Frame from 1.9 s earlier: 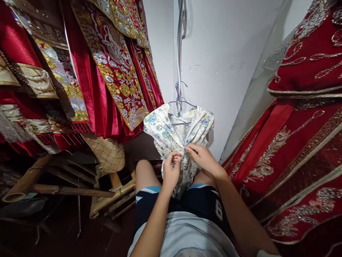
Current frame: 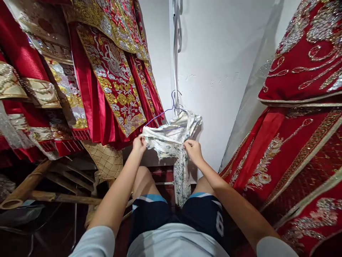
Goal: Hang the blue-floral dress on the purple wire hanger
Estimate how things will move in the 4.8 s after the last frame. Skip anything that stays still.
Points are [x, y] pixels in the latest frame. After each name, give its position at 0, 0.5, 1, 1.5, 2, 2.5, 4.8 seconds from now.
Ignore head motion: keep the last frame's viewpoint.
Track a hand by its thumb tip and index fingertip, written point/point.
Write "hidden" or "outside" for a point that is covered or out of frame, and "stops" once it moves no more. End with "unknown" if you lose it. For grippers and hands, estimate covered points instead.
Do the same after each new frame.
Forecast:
blue-floral white dress: [177, 146] [180, 177] [179, 177] [171, 161] [169, 161] [175, 157] [175, 151]
purple wire hanger: [173, 110] [173, 110] [173, 110] [173, 110] [173, 110] [180, 116] [175, 108]
left hand: [147, 126]/[145, 136] [187, 146]/[186, 150] [179, 145]/[185, 149] [153, 159]/[148, 159] [145, 149]/[145, 149] [150, 133]/[153, 127] [144, 125]/[150, 124]
right hand: [186, 144]/[186, 149] [177, 149]/[177, 156] [176, 153]/[176, 155] [184, 130]/[182, 123] [185, 132]/[183, 124] [200, 134]/[200, 134] [209, 119]/[197, 123]

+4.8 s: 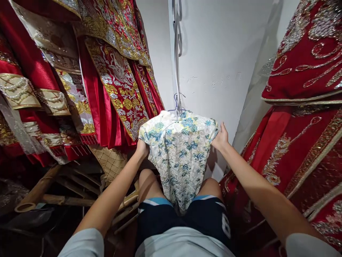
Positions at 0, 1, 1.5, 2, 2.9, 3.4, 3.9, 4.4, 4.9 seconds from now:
blue-floral white dress: [180, 153] [164, 172] [151, 187] [179, 152] [178, 147] [181, 153] [179, 154] [179, 153] [182, 154]
purple wire hanger: [178, 111] [166, 128] [155, 143] [188, 105] [180, 106] [180, 112] stops
right hand: [212, 120]/[200, 125] [172, 157]/[160, 142] [180, 165]/[175, 138] [202, 126]/[204, 108] [193, 124]/[196, 109] [188, 146]/[186, 133] [182, 165]/[187, 168] [185, 164]/[187, 173] [181, 168]/[181, 177]

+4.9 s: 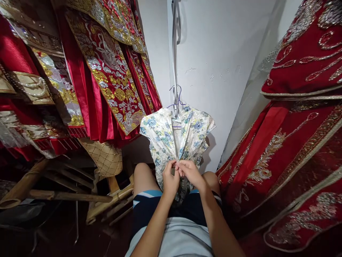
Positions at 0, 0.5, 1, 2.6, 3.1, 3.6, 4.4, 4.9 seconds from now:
blue-floral white dress: [177, 148] [175, 147] [177, 149] [170, 149] [178, 146] [175, 153] [178, 179] [185, 175]
left hand: [177, 166]/[179, 163] [178, 169]/[180, 172] [176, 150]/[179, 147] [134, 115]/[135, 117] [140, 117]/[138, 118] unknown
right hand: [176, 163]/[176, 171] [183, 123]/[184, 124] [182, 113]/[182, 118] [181, 144]/[182, 151] [180, 145]/[181, 153] [175, 155]/[176, 163] [174, 150]/[174, 151] [179, 149]/[179, 148]

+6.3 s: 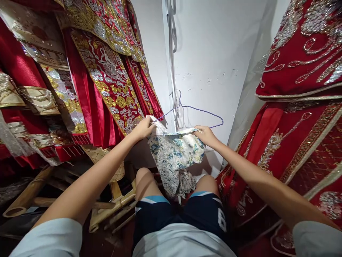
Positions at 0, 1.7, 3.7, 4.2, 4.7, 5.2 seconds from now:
blue-floral white dress: [175, 156] [181, 151] hidden hidden [174, 151] [176, 152]
purple wire hanger: [183, 114] [177, 107] hidden hidden [172, 109] [172, 109]
right hand: [194, 132]/[193, 135] [215, 108]/[209, 118] [189, 179]/[179, 158] [181, 174]/[176, 162] [182, 153]/[184, 160] [184, 157]/[186, 165]

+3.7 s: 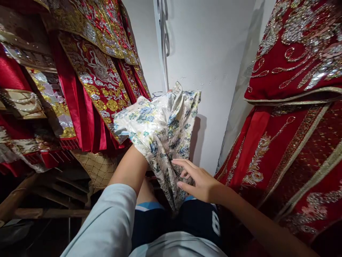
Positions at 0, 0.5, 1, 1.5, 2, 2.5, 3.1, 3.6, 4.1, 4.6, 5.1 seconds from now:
right hand: [180, 183]/[171, 162] [173, 178]/[169, 166] [174, 156]/[178, 163] [177, 160]/[179, 168] [176, 160]/[180, 166] [178, 162]/[180, 170] [172, 162]/[174, 168] [169, 118]/[170, 123] [169, 122]/[171, 126] [169, 122]/[170, 127] [173, 148]/[175, 153]

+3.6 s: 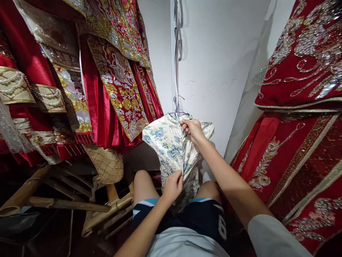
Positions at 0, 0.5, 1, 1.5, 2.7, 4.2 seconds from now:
blue-floral white dress: [176, 151] [179, 155] [179, 155] [176, 155] [186, 180] [178, 164]
left hand: [182, 178]/[182, 182] [176, 125]/[178, 124] [178, 124]/[175, 130] [140, 135]/[140, 137] [186, 146]/[194, 149] [146, 142]/[149, 143]
right hand: [180, 119]/[180, 123] [180, 123]/[181, 127] [179, 122]/[180, 127] [182, 148]/[184, 153] [191, 152]/[186, 156] [192, 137]/[189, 137]

